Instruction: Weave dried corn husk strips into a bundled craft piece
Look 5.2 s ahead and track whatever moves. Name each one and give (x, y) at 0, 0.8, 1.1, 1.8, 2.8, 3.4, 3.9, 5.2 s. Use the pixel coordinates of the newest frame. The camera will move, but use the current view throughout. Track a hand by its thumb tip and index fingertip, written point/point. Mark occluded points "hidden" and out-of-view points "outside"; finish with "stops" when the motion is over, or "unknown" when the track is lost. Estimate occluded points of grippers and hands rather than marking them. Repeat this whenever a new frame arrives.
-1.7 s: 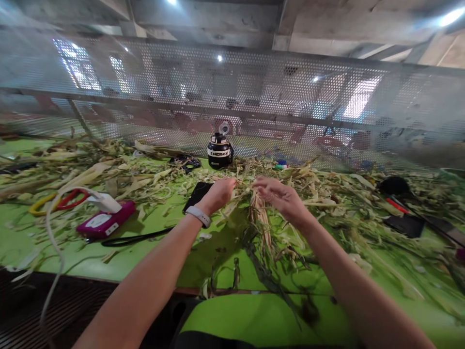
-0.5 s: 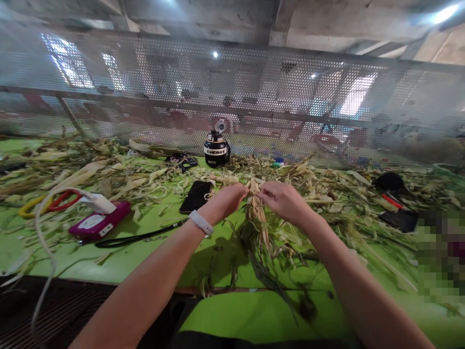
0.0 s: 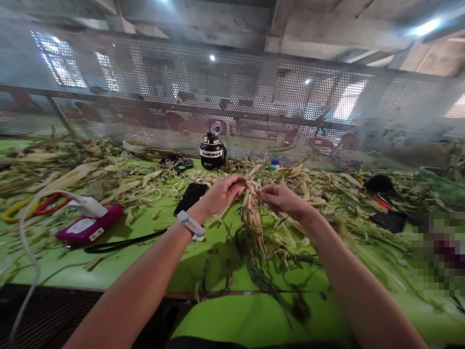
left hand: (245, 186)/(248, 191) (257, 212)/(263, 214) (253, 189)/(257, 192) (246, 191)/(246, 197) (250, 195)/(248, 182) (257, 204)/(255, 211) (258, 206)/(256, 207) (260, 208)/(257, 209)
right hand: (257, 194)/(266, 201) (270, 194)/(286, 200) (268, 186)/(276, 194) (247, 186)/(256, 197) (257, 187)/(263, 197) (257, 189)/(263, 198) (260, 183)/(261, 192) (264, 180)/(266, 189)

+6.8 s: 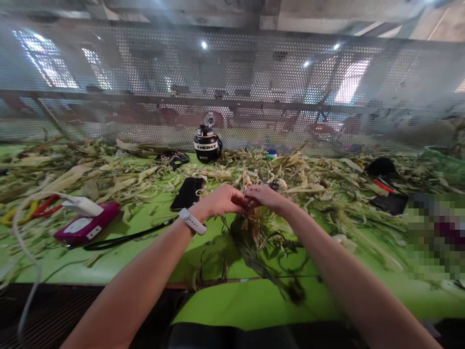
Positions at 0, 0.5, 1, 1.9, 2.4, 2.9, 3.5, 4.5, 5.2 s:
left hand: (247, 214)/(249, 212) (242, 210)/(241, 214) (239, 211)/(237, 213) (238, 210)/(237, 213) (239, 209)/(238, 213) (239, 209)/(236, 211) (241, 209)/(238, 211) (248, 201)/(248, 213) (241, 196)/(237, 195)
right hand: (245, 194)/(246, 199) (246, 198)/(246, 200) (250, 204)/(244, 202) (248, 208)/(247, 208) (247, 211)/(246, 208) (245, 207)/(254, 205) (255, 203)/(262, 206) (247, 194)/(257, 199) (243, 192)/(246, 196)

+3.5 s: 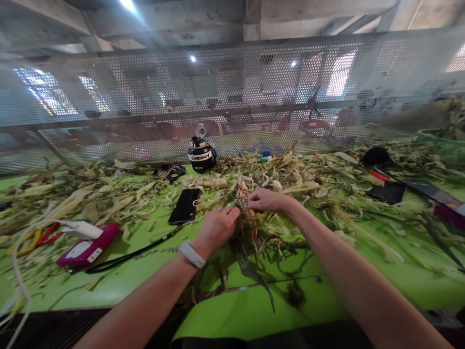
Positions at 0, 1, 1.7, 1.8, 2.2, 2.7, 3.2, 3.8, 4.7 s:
left hand: (237, 216)/(235, 218) (241, 208)/(243, 219) (235, 203)/(231, 202) (235, 202)/(231, 202) (235, 201)/(231, 199) (233, 200)/(230, 199) (233, 200)/(230, 199) (232, 205)/(230, 199) (227, 204)/(227, 204)
right hand: (250, 208)/(257, 210) (241, 200)/(250, 205) (236, 199)/(240, 202) (234, 199)/(240, 202) (230, 200)/(236, 204) (230, 196)/(238, 201) (230, 197)/(238, 202) (232, 195)/(240, 199) (231, 201)/(237, 206)

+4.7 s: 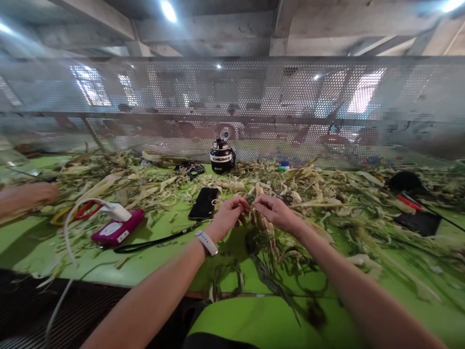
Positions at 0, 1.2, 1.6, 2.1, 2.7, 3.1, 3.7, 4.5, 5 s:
left hand: (248, 208)/(247, 208) (254, 203)/(250, 214) (258, 212)/(253, 215) (254, 213)/(250, 195) (251, 215)/(254, 198) (248, 212)/(253, 201) (249, 209)/(250, 202) (243, 209)/(246, 209) (250, 214)/(250, 218)
right hand: (253, 206)/(258, 212) (255, 199)/(259, 206) (250, 209)/(249, 214) (251, 207)/(255, 213) (251, 206)/(257, 212) (251, 206)/(256, 213) (254, 199)/(258, 206) (247, 215)/(248, 221) (244, 218)/(243, 222)

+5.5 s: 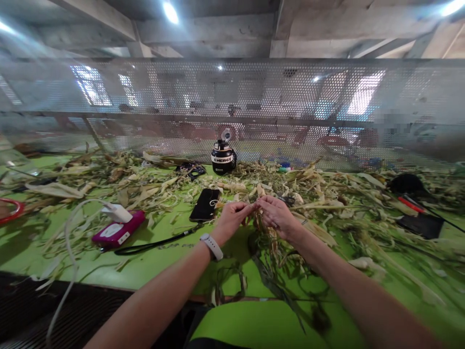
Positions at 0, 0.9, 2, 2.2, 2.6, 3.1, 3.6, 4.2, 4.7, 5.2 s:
black-handled scissors: (288, 201) (288, 201) (288, 201) hidden hidden hidden (280, 203) (291, 204) (275, 211) (267, 210)
left hand: (257, 205)/(251, 218) (249, 206)/(246, 209) (258, 209)/(251, 213) (249, 202)/(251, 200) (261, 215)/(261, 206) (246, 195)/(242, 203) (245, 194)/(244, 206) (243, 193)/(243, 201) (236, 190)/(239, 197) (238, 191)/(241, 200)
right hand: (256, 199)/(261, 206) (256, 214)/(262, 215) (259, 202)/(267, 207) (268, 195)/(278, 203) (271, 192)/(279, 200) (281, 185)/(282, 187) (285, 200)/(289, 202) (289, 203)/(297, 209) (266, 215)/(274, 216) (260, 216)/(270, 213)

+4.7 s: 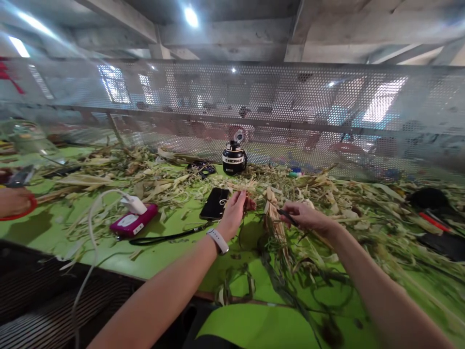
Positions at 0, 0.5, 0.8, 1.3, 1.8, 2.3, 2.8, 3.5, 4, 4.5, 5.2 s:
dried corn husk bundle: (275, 219) (275, 220) (275, 220) (274, 217) (274, 210) stops
black-handled scissors: (286, 215) (277, 214) (275, 211) (278, 210) (275, 222) (273, 221) (267, 220) (269, 217) (277, 216) (283, 214) (277, 216)
left hand: (247, 191)/(249, 199) (250, 193)/(251, 202) (251, 194)/(254, 203) (250, 193)/(250, 201) (244, 196)/(243, 199) (247, 196)/(247, 201) (248, 198)/(248, 202) (247, 198)/(248, 202) (248, 198)/(249, 202) (250, 198)/(250, 203) (256, 201)/(256, 206)
right hand: (277, 219)/(284, 220) (270, 219)/(280, 218) (269, 219)/(279, 216) (269, 212)/(279, 214) (270, 217)/(276, 229) (265, 218)/(271, 227) (261, 225)/(276, 225) (266, 221)/(277, 223) (277, 218)/(282, 220) (275, 207)/(281, 224) (268, 211)/(277, 226)

